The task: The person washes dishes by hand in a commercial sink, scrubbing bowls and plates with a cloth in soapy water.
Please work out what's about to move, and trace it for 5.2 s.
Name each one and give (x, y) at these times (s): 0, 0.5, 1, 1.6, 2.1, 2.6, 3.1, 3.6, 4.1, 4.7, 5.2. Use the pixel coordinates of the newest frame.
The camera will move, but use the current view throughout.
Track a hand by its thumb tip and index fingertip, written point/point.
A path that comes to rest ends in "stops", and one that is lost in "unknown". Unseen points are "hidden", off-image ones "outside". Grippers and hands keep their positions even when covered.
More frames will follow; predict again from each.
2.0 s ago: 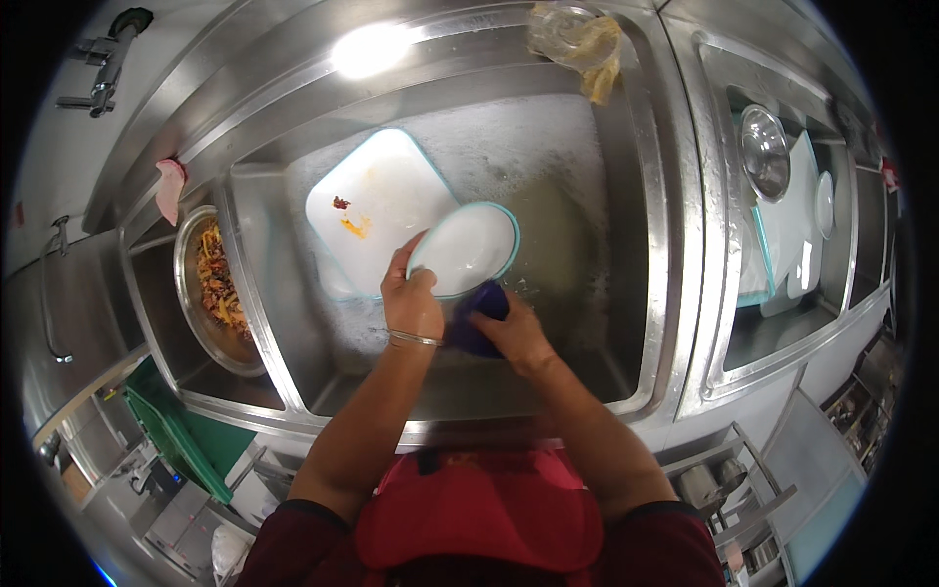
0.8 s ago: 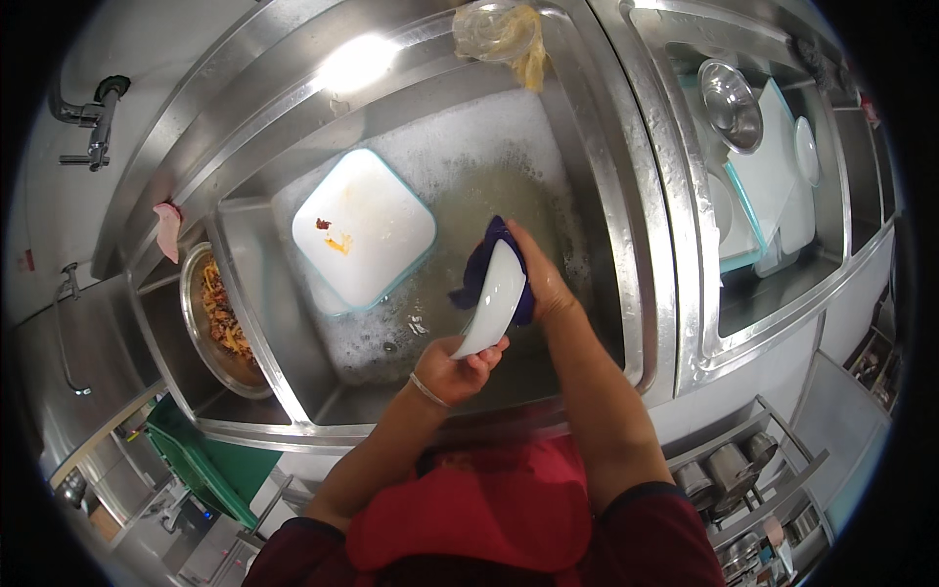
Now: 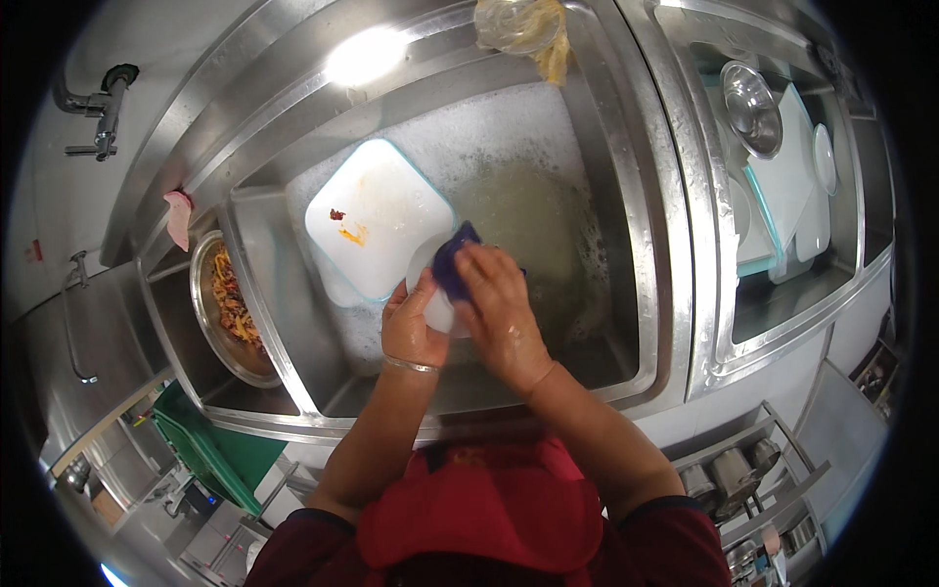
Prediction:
small white oval bowl with teal rim: (436, 286) (432, 259) (434, 249) (424, 262) (444, 250) (558, 295) (784, 255) (760, 256) (747, 243) stops
dark blue dishcloth: (455, 261) (475, 266) (523, 289) (445, 249) (472, 307) (479, 312) (487, 317) (494, 322) (494, 322) (544, 325) (553, 323)
left hand: (428, 274)/(427, 260) (405, 258)/(410, 239) (379, 254)/(398, 231) (432, 280)/(434, 256) (392, 267)/(402, 243) (548, 353)/(553, 326) (517, 282)/(515, 255) (376, 262)/(366, 275) (372, 261)/(368, 265) (524, 260)/(523, 271) (518, 277)/(505, 275)
right hand: (466, 307)/(463, 261) (491, 293)/(481, 259) (536, 280)/(535, 260) (443, 252)/(443, 217) (480, 298)/(496, 275) (634, 281)/(585, 274) (790, 296)/(795, 279) (780, 273)/(783, 258) (514, 337)/(495, 304) (566, 328)/(559, 299) (565, 307)/(572, 276)

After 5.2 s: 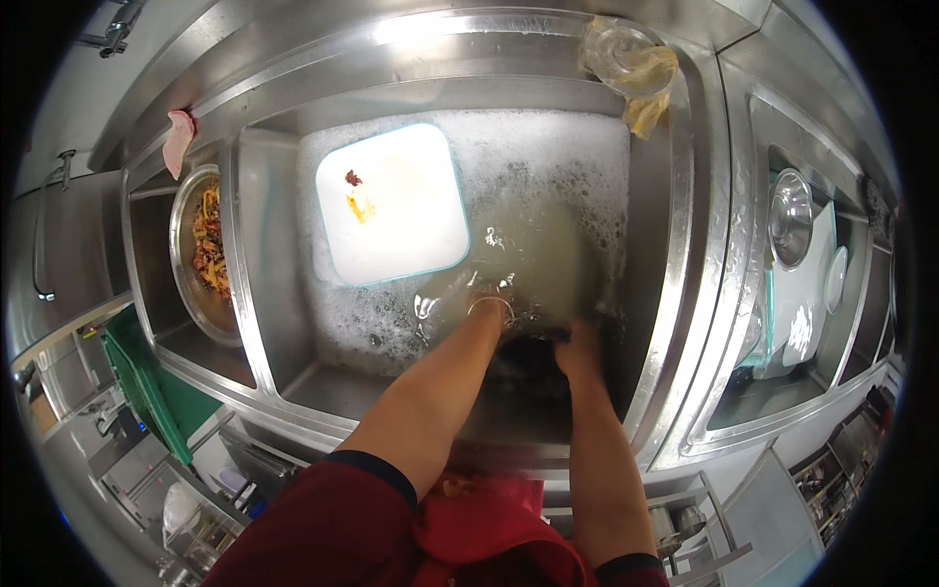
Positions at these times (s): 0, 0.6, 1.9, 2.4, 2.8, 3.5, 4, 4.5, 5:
dark blue dishcloth: (534, 357) (564, 323) (513, 314) (556, 280) (480, 267) (531, 304) (521, 296) (512, 244) (456, 293)
white fish-shaped dish with teal rim: hidden (504, 296) (473, 310) (473, 318) (479, 346) (474, 290) (418, 241) (448, 249) (451, 217)
left hand: (510, 300)/(497, 294) (480, 324)/(474, 303) (449, 328)/(444, 294) (441, 356)/(447, 299) (445, 366)/(465, 314) (426, 349)/(437, 297) (397, 289)/(390, 241) (427, 270)/(429, 246) (419, 241)/(423, 232)
right hand: (549, 344)/(564, 315) (560, 320)/(572, 300) (492, 359)/(498, 332) (539, 295)/(550, 275) (457, 284)/(467, 267) (563, 267)/(538, 266) (512, 312)/(532, 276) (512, 256)/(522, 216) (443, 359)/(435, 307)

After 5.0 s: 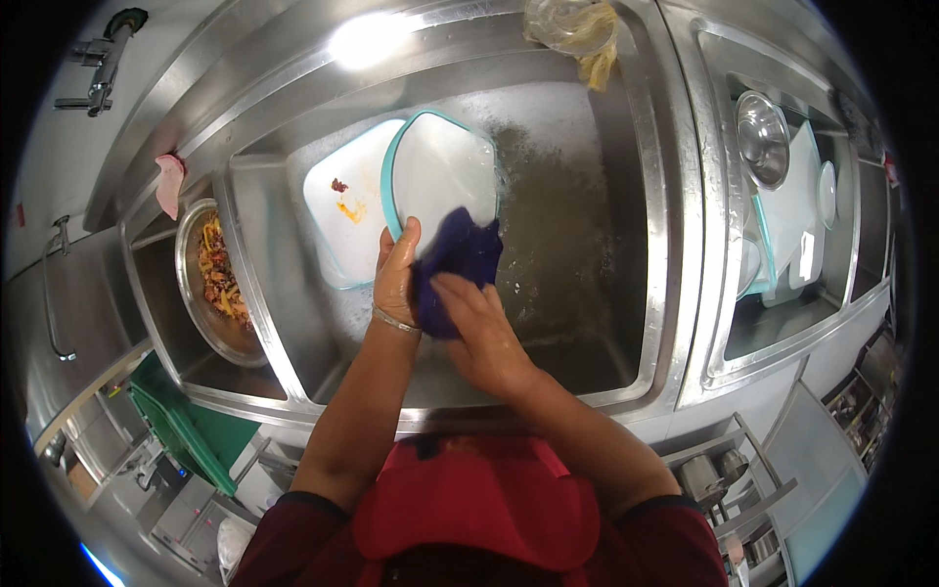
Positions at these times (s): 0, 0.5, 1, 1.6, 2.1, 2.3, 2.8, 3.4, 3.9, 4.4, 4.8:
dark blue dishcloth: (458, 266) (534, 286) (486, 311) (480, 275) (489, 296) (526, 284) (548, 264) (505, 213) (533, 237) (512, 222) (466, 311)
white fish-shaped dish with teal rim: (442, 198) (469, 243) (506, 242) (473, 265) (461, 298) (472, 298) (486, 307) (490, 315) (447, 269) (451, 258) (443, 235)
left hand: (414, 225)/(417, 217) (440, 273)/(440, 252) (486, 290)/(508, 277) (479, 297)/(496, 284) (441, 269)/(488, 260) (434, 274)/(482, 266) (458, 332)/(474, 294) (457, 367)/(475, 318) (427, 338)/(435, 292) (429, 323)/(439, 290) (430, 313)/(432, 286)
right hand: (457, 332)/(440, 283) (546, 289)/(549, 263) (499, 346)/(507, 294) (469, 332)/(467, 289) (526, 341)/(498, 333) (550, 313)/(529, 304) (550, 280)/(557, 255) (515, 250)/(510, 230) (532, 256)/(535, 231) (507, 266)/(510, 230) (471, 332)/(472, 306)

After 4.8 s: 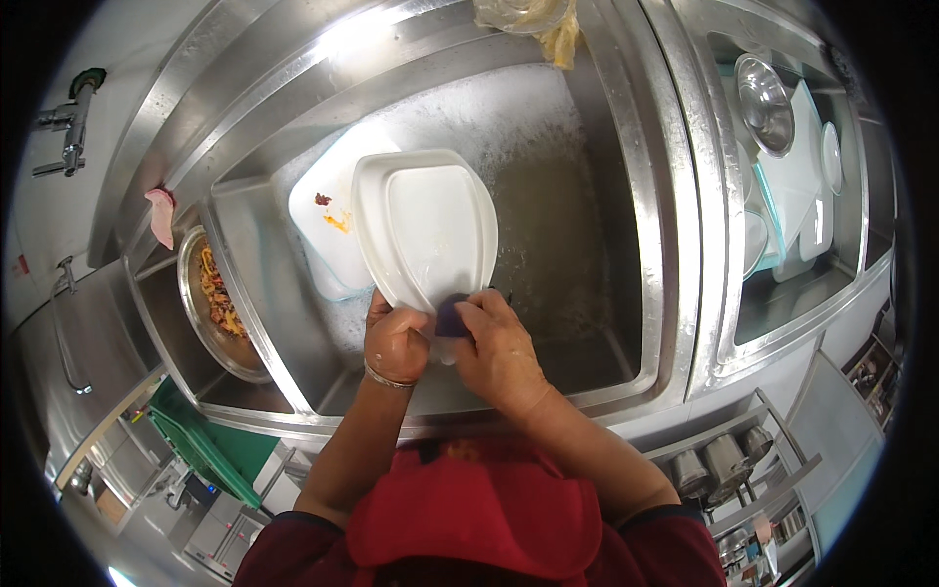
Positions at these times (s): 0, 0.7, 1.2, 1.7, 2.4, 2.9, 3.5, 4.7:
dark blue dishcloth: (455, 316) (497, 242) (517, 216) (502, 202) (498, 203) (511, 237) (487, 302) (492, 200)
white fish-shaped dish with teal rim: (427, 239) (416, 243) (419, 256) (424, 274) (413, 273) (405, 246) (395, 227) (428, 265)
left hand: (422, 319)/(420, 292) (389, 285)/(389, 256) (378, 321)/(379, 289) (382, 344)/(384, 312) (368, 345)/(369, 309) (368, 297)/(363, 261) (380, 262)/(368, 235) (397, 333)/(393, 309)
right hand: (462, 337)/(461, 309) (518, 284)/(510, 264) (517, 235)/(512, 202) (501, 227)/(494, 199) (506, 233)/(493, 199) (508, 285)/(488, 251) (463, 352)/(449, 321) (494, 249)/(493, 206)

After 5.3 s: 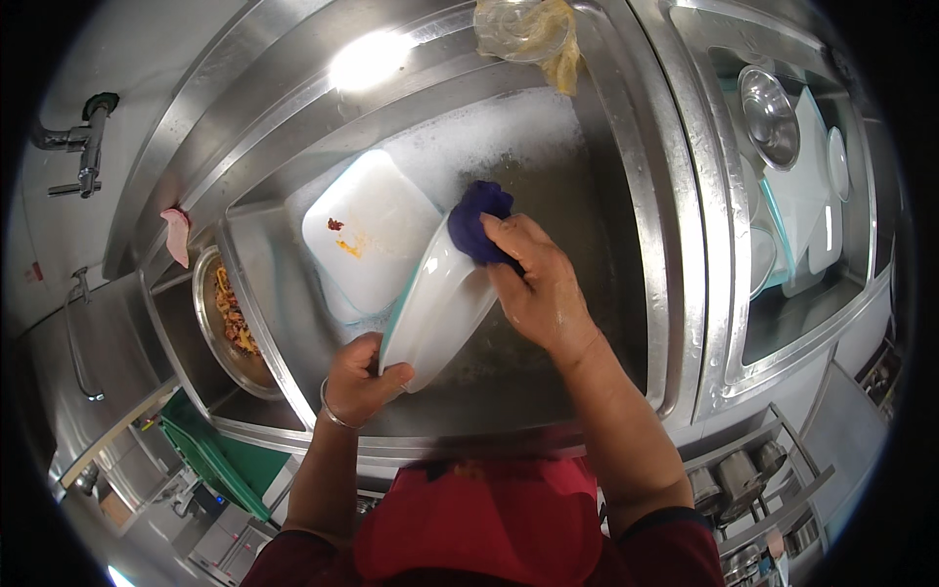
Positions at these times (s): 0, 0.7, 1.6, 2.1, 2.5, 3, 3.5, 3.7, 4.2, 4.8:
dark blue dishcloth: (480, 222) (559, 261) (528, 245) (441, 276) (454, 320) (501, 229) (520, 222) (527, 219) (545, 212) (545, 212)
white fish-shaped dish with teal rim: (440, 304) (420, 311) (423, 294) (423, 261) (406, 282) (383, 348) (460, 384) (594, 392) (810, 227) (813, 230)
left hand: (413, 372)/(405, 350) (376, 388)/(374, 351) (392, 347)/(394, 304) (404, 299)/(405, 275) (377, 314)/(377, 287) (353, 371)/(356, 339) (427, 413)/(442, 398) (544, 440)/(575, 427) (501, 382)/(494, 363) (403, 299)/(379, 300)
right hand: (500, 264)/(488, 229) (538, 265)/(540, 253) (531, 280)/(531, 262) (435, 334)/(429, 299) (464, 377)/(449, 361) (517, 266)/(509, 238) (532, 369)/(507, 336) (649, 380)/(638, 345) (814, 261)/(809, 245) (800, 260)/(790, 238)

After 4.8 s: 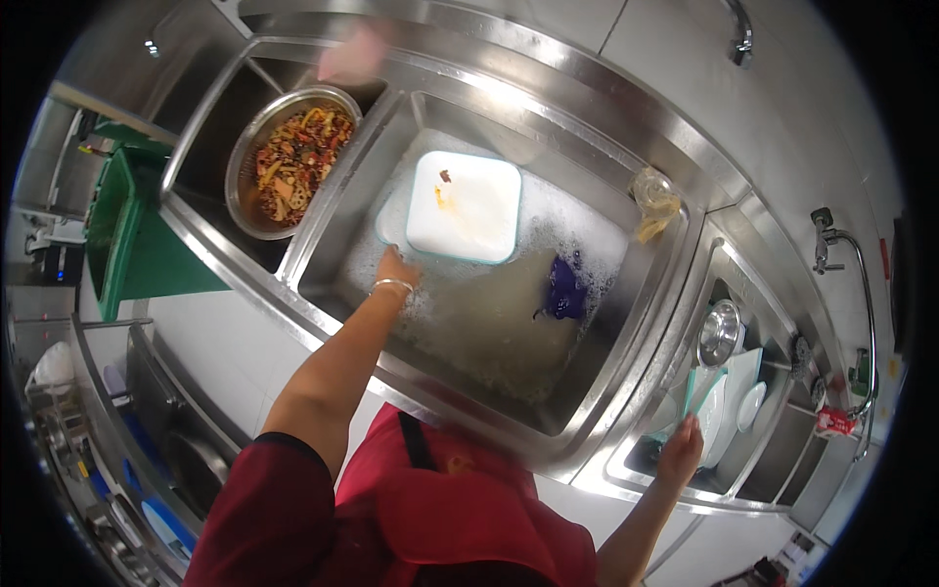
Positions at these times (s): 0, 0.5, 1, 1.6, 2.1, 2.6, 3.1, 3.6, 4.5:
dark blue dishcloth: (565, 289) (568, 288) (510, 284) (526, 292) (523, 290) (528, 299) (481, 246) (473, 290) (527, 318)
white fish-shaped dish with teal rim: (709, 415) (707, 374) stops
square white and teal plate: (464, 207) (464, 197) (466, 225) (466, 264) (470, 274) (494, 275) (481, 268) (480, 228) (478, 251)
left hand: (421, 262)/(399, 247) (442, 241)/(433, 236) (442, 282)/(433, 255) (443, 302)/(439, 287) (444, 307)/(439, 298) (484, 286)/(472, 276) (460, 325)/(466, 298) (442, 272)/(438, 266) (416, 289)/(431, 279)
right hand: (688, 433)/(687, 419) (541, 320)/(563, 287) (505, 307)/(512, 289) (505, 314)/(517, 291) (511, 308)/(519, 293) (514, 308)/(526, 293) (478, 266)/(483, 236) (444, 322)/(458, 300) (525, 325)/(536, 308)

